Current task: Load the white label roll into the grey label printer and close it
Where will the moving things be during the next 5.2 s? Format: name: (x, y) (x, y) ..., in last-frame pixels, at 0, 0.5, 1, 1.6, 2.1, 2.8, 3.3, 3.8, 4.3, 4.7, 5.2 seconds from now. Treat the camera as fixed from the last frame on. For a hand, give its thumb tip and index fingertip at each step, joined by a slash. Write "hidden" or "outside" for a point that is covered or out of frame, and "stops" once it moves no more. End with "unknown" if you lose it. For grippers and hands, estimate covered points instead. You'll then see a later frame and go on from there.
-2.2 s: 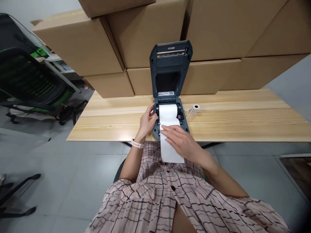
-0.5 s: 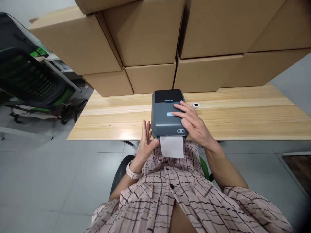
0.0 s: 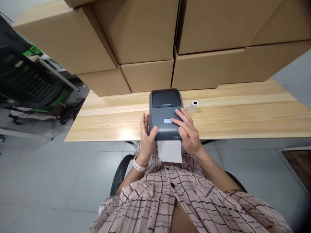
grey label printer: (166, 116) (167, 116) (167, 118) (166, 116) (166, 115) (165, 115) (167, 115) (166, 108) (163, 95) (164, 96) (164, 93)
large white label roll: hidden hidden hidden hidden hidden hidden hidden (165, 117) (165, 117) (164, 109) (171, 100)
left hand: (157, 125)/(144, 112) (166, 149)/(164, 152) (171, 154)/(171, 150) (169, 147)/(165, 151) (146, 130)/(145, 130) (164, 131)/(147, 105) (165, 139)/(146, 114) (142, 114)/(147, 96) (156, 113)/(152, 102) (152, 114)/(154, 109) (152, 114)/(156, 109)
right hand: (179, 127)/(169, 120) (181, 127)/(170, 120) (173, 127)/(166, 121) (169, 121)/(167, 125) (167, 120)/(169, 124) (163, 123)/(151, 96) (187, 126)/(184, 111) (196, 101)/(187, 73) (181, 30)/(180, 26) (160, 116)/(158, 105) (175, 111)/(159, 94)

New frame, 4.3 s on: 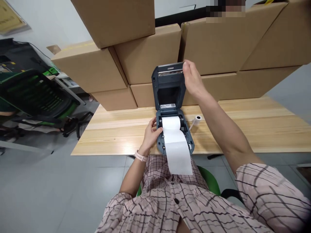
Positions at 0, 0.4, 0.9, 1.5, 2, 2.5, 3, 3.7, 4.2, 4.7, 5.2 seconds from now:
large white label roll: (171, 124) (170, 124) (178, 117) (222, 122) stops
small white paper roll: (197, 120) (197, 120) (197, 120) (197, 120) (197, 120) (198, 120) (172, 132) stops
left hand: (163, 128)/(158, 117) (159, 128)/(160, 124) (159, 129)/(162, 124) (159, 129)/(162, 124) (159, 129)/(162, 124) (159, 129)/(162, 122) (159, 129)/(161, 122) (161, 127)/(160, 121) (161, 127)/(160, 121) (162, 127)/(159, 120) (164, 127)/(161, 117)
right hand: (185, 65)/(183, 60) (167, 131)/(164, 120) (182, 127)/(165, 111) (218, 125)/(216, 110) (211, 131)/(215, 118) (195, 120)/(199, 112) (171, 134)/(163, 126) (170, 137)/(168, 133) (166, 151)/(166, 136) (162, 165)/(163, 142) (163, 163)/(163, 143)

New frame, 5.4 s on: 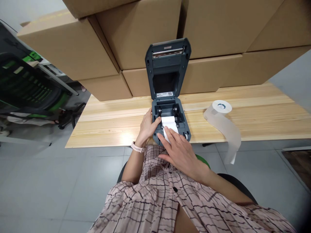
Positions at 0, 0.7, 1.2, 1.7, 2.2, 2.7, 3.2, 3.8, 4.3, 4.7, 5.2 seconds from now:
grey label printer: (167, 100) (167, 100) (167, 101) (170, 119) (170, 120) (170, 119) (171, 119) (170, 118) (169, 120) (172, 115) (167, 102)
left hand: (161, 117)/(157, 107) (165, 129)/(154, 113) (165, 133)/(152, 116) (151, 126)/(143, 110) (163, 127)/(152, 112) (166, 150)/(169, 162) (181, 146)/(184, 162) (147, 140)/(144, 154) (151, 135)/(151, 124) (145, 119)/(147, 104) (161, 117)/(155, 106)
right hand: (159, 154)/(158, 134) (184, 116)/(180, 103) (202, 32)/(176, 46) (181, 118)/(176, 112) (180, 124)/(186, 105) (180, 124)/(185, 105) (181, 123)/(184, 106) (175, 128)/(169, 129) (178, 128)/(171, 127) (201, 112)/(193, 85) (186, 31)/(188, 28)

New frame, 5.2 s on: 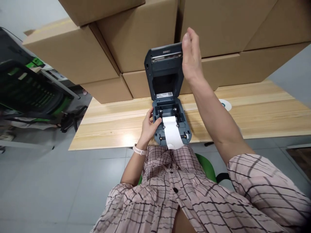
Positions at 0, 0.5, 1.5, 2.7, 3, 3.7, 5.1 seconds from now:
large white label roll: (225, 106) (225, 106) (225, 106) (218, 109) (204, 111) (166, 116) (167, 114)
small white paper roll: (169, 120) (168, 121) (201, 127) (192, 113) stops
right hand: (183, 34)/(184, 31) (166, 108)/(167, 114) (200, 131)/(201, 126) (212, 116)/(213, 101) unknown

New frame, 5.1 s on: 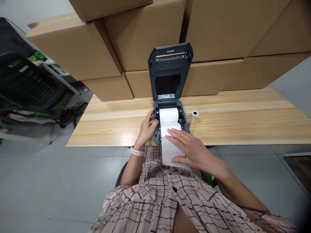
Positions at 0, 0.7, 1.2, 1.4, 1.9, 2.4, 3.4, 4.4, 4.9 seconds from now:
grey label printer: (168, 101) (168, 102) (168, 101) (168, 102) (168, 102) (171, 120) stops
left hand: (157, 119)/(155, 107) (168, 131)/(153, 115) (168, 134)/(153, 114) (167, 135)/(153, 115) (168, 139)/(150, 118) (166, 147)/(148, 121) (170, 154)/(169, 159) (154, 137)/(154, 125) (161, 141)/(152, 123)
right hand: (170, 161)/(163, 136) (171, 156)/(164, 134) (171, 162)/(162, 137) (180, 139)/(172, 123) (205, 37)/(183, 45) (183, 121)/(172, 118) (185, 128)/(176, 125) (174, 133)/(171, 131) (188, 139)/(180, 123)

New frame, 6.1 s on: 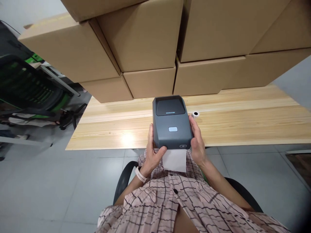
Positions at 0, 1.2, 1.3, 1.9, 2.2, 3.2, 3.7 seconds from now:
grey label printer: (172, 123) (170, 104) (169, 103) stops
large white label roll: hidden (169, 117) (169, 117) (168, 117) (169, 118) (230, 114) (230, 114)
left hand: (164, 146)/(151, 126) (155, 115)/(150, 104) (156, 118)/(151, 107) (157, 123)/(158, 115) (156, 123)/(159, 114) stops
right hand: (193, 139)/(191, 118) (190, 77)/(191, 51) (188, 69)/(190, 45) (167, 120)/(162, 110) (167, 125)/(158, 113) (233, 121)/(241, 102) (193, 115)/(192, 109)

